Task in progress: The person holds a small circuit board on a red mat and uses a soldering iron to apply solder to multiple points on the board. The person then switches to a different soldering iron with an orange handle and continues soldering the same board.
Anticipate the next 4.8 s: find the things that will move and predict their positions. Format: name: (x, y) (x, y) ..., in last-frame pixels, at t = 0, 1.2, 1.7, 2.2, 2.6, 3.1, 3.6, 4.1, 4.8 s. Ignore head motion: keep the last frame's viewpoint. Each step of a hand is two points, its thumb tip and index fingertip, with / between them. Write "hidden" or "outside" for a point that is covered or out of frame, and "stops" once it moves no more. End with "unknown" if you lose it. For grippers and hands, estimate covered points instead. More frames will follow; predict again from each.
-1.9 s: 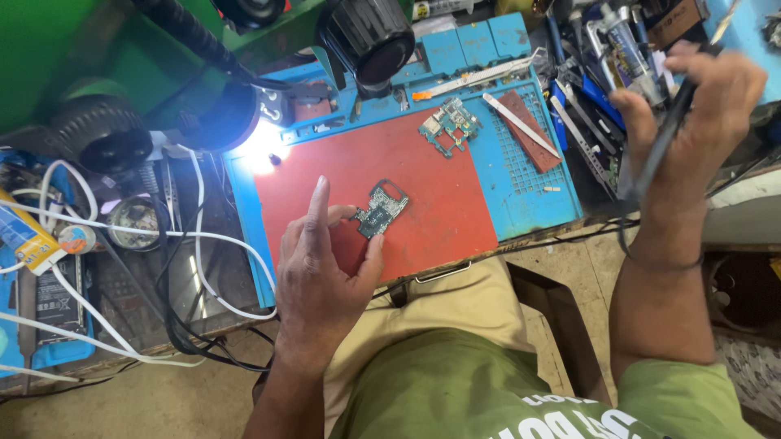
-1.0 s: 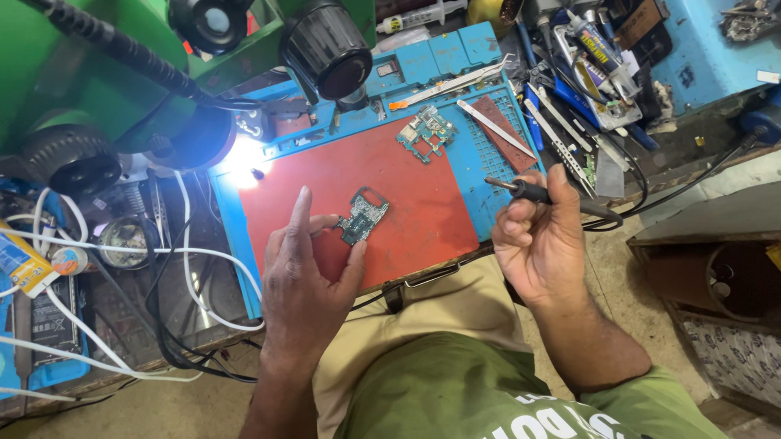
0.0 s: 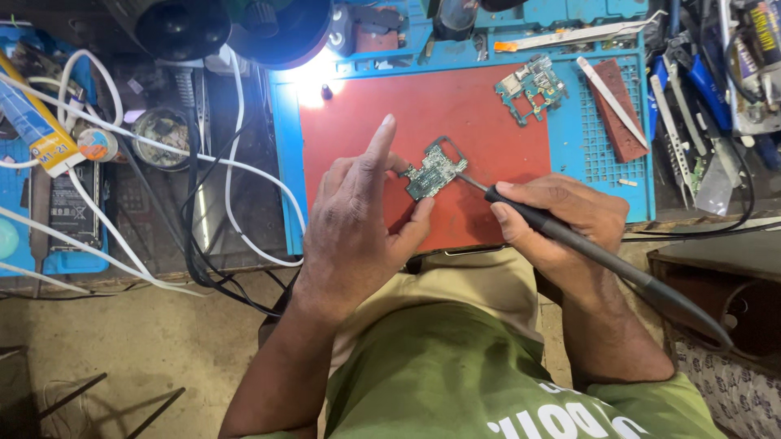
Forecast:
black soldering iron: (567, 239) (562, 241) (561, 241) (556, 241) (551, 241) (561, 240) (560, 245) (568, 244) (552, 254)
right hand: (496, 205)/(507, 180) (487, 205)/(499, 181) (489, 204)/(498, 181) (485, 205)/(494, 182) (484, 203)/(493, 181) (486, 206)/(495, 184) (489, 206)/(500, 184) (493, 210)/(501, 190) (485, 217)/(493, 197)

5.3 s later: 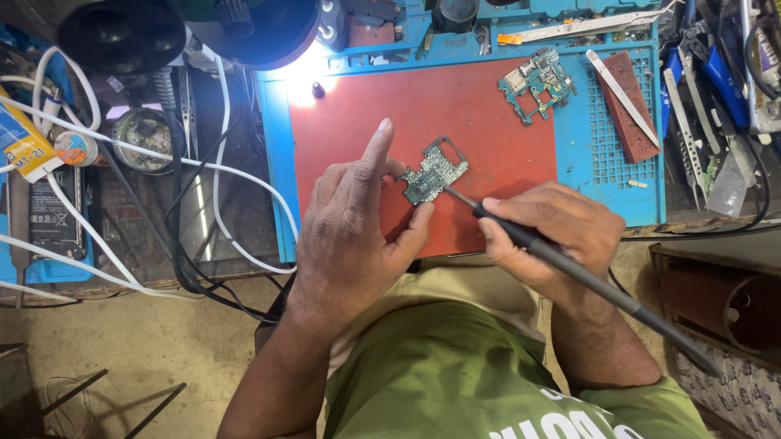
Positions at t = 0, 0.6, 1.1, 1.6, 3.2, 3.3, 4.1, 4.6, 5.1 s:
black soldering iron: (556, 257) (555, 257) (555, 261) (571, 250) (569, 247) (574, 243) (573, 242) (563, 248) (568, 243)
right hand: (486, 220)/(492, 198) (484, 222)/(491, 200) (484, 223)/(490, 201) (494, 214)/(504, 194) (500, 204)/(511, 182) (502, 204)/(511, 178) (499, 204)/(511, 181) (493, 209)/(503, 184) (489, 212)/(497, 186)

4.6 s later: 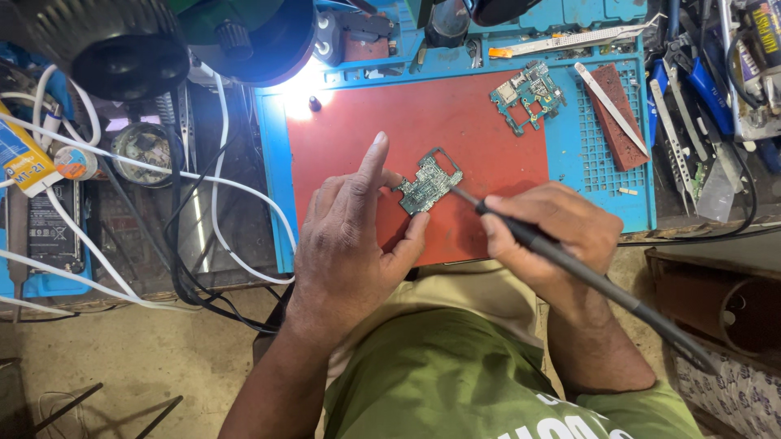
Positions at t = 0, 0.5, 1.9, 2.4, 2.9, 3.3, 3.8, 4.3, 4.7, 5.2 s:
black soldering iron: (558, 255) (562, 251) (557, 246) (547, 250) (550, 245) (545, 249) (568, 243) (564, 236) (554, 243) (548, 244)
right hand: (489, 218)/(498, 193) (485, 220)/(492, 195) (477, 214)/(488, 189) (477, 213)/(486, 188) (477, 211)/(484, 186) (476, 210)/(483, 184) (496, 204)/(504, 178) (484, 198)/(486, 176) (479, 203)/(482, 183) (479, 202)/(479, 177)

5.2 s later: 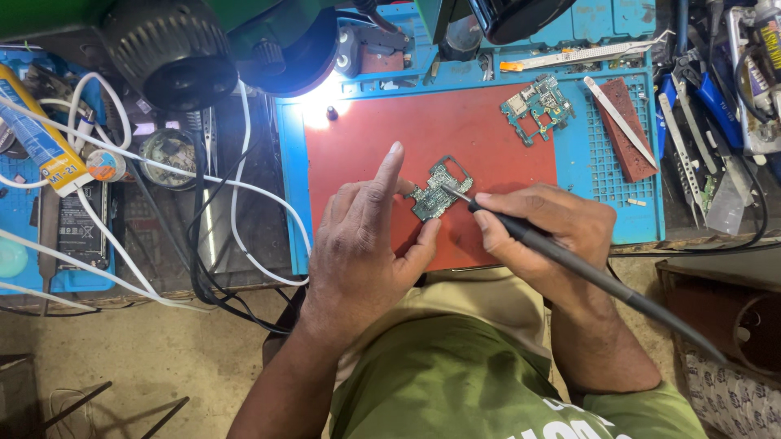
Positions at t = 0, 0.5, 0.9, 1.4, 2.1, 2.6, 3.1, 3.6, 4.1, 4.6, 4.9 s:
black soldering iron: (556, 252) (553, 248) (548, 251) (546, 251) (546, 246) (548, 245) (549, 237) (551, 235) (551, 241) stops
right hand: (488, 210)/(489, 186) (480, 214)/(482, 189) (477, 216)/(479, 190) (475, 217)/(478, 190) (472, 215)/(474, 187) (478, 205)/(481, 177) (477, 202)/(480, 175) (479, 202)/(481, 175) stops

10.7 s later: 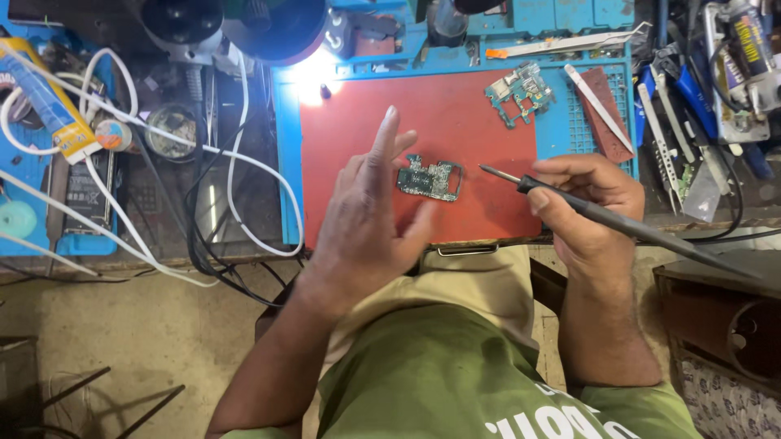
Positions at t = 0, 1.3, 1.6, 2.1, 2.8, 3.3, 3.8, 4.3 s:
black soldering iron: (605, 217) (583, 212) (554, 240) (547, 244) (553, 238) (553, 236) (544, 238) (541, 236)
left hand: (430, 209)/(384, 111) (434, 219)/(371, 126) (426, 220)/(376, 132) (429, 221)/(378, 133) (433, 221)/(378, 134) (432, 222)/(379, 136) (429, 221)/(395, 179) (430, 219)/(397, 204)
right hand: (536, 193)/(543, 170) (490, 186)/(503, 166) (467, 205)/(475, 190) (464, 206)/(470, 188) (468, 204)/(476, 192) (467, 204)/(473, 190) (462, 202)/(467, 186) (458, 203)/(465, 183)

